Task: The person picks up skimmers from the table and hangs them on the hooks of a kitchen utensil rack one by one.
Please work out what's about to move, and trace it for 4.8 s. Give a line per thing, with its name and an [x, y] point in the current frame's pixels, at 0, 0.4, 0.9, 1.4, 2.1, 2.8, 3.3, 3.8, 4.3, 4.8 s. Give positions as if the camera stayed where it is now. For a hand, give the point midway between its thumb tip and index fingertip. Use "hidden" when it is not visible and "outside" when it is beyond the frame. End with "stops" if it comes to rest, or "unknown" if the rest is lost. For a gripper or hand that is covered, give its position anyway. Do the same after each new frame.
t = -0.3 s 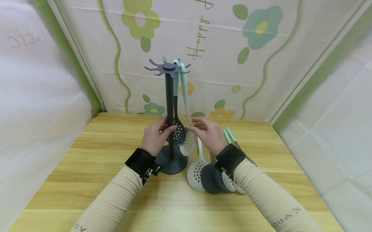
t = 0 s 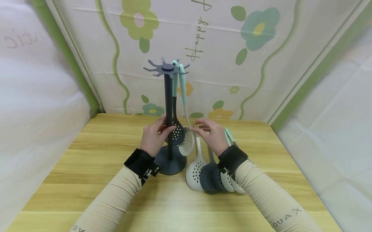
dark skimmer with mint handle: [235, 144] [235, 144] [235, 144] [235, 144] [235, 144] [242, 151] stops
right hand: [194, 126] [203, 127] [223, 129] [238, 136] [243, 148] [244, 152] [243, 153] [242, 154] stops

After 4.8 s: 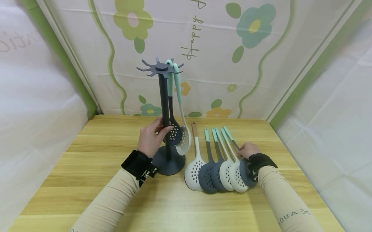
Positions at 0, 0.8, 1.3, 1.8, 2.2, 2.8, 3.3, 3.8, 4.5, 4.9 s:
dark skimmer with mint handle: [239, 149] [240, 149] [241, 148] [240, 146] [239, 143] [238, 142] [239, 141] [238, 138] [235, 132] [236, 128]
right hand: [240, 155] [241, 154] [242, 152] [241, 148] [240, 146] [239, 145] [239, 144] [239, 140] [237, 134] [237, 129]

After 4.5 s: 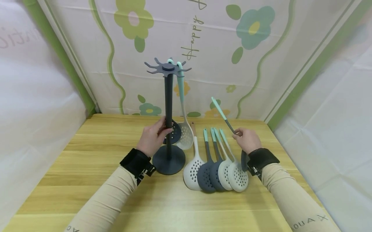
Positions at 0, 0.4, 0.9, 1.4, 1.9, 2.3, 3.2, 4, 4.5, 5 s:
dark skimmer with mint handle: [234, 132] [235, 129] [233, 122] [227, 119] [222, 116] [218, 116] [210, 112] [207, 111] stops
left hand: [171, 124] [172, 125] [174, 126] [174, 126] [174, 128] [176, 128] stops
right hand: [235, 134] [236, 130] [234, 124] [228, 122] [222, 122] [217, 122] [210, 118] [207, 117] stops

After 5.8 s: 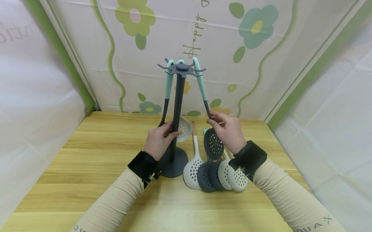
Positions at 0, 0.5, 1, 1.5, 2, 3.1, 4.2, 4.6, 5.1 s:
dark skimmer with mint handle: [208, 111] [208, 112] [208, 112] [208, 112] hidden [203, 114] [199, 116] [197, 117] [195, 114]

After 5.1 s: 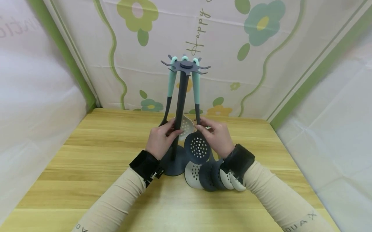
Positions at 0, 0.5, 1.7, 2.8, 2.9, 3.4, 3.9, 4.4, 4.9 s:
dark skimmer with mint handle: [198, 113] [197, 109] [191, 107] stops
right hand: [195, 124] [195, 120] [198, 122] [229, 135] [230, 136] [234, 142] [234, 147] [234, 151] [233, 154]

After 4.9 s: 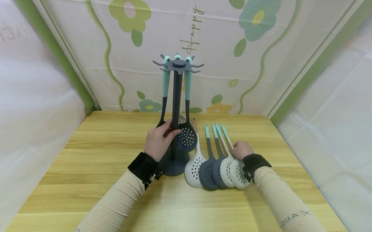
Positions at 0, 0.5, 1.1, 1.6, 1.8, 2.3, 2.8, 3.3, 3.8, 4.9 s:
white skimmer with mint handle: [231, 146] [232, 146] [232, 145] [233, 146] [232, 144] [229, 142] [227, 141] [225, 140] [224, 140] [222, 135]
right hand: [233, 152] [233, 154] [233, 153] [234, 152] [233, 149] [230, 144] [227, 144] [225, 142] [223, 142] [221, 138]

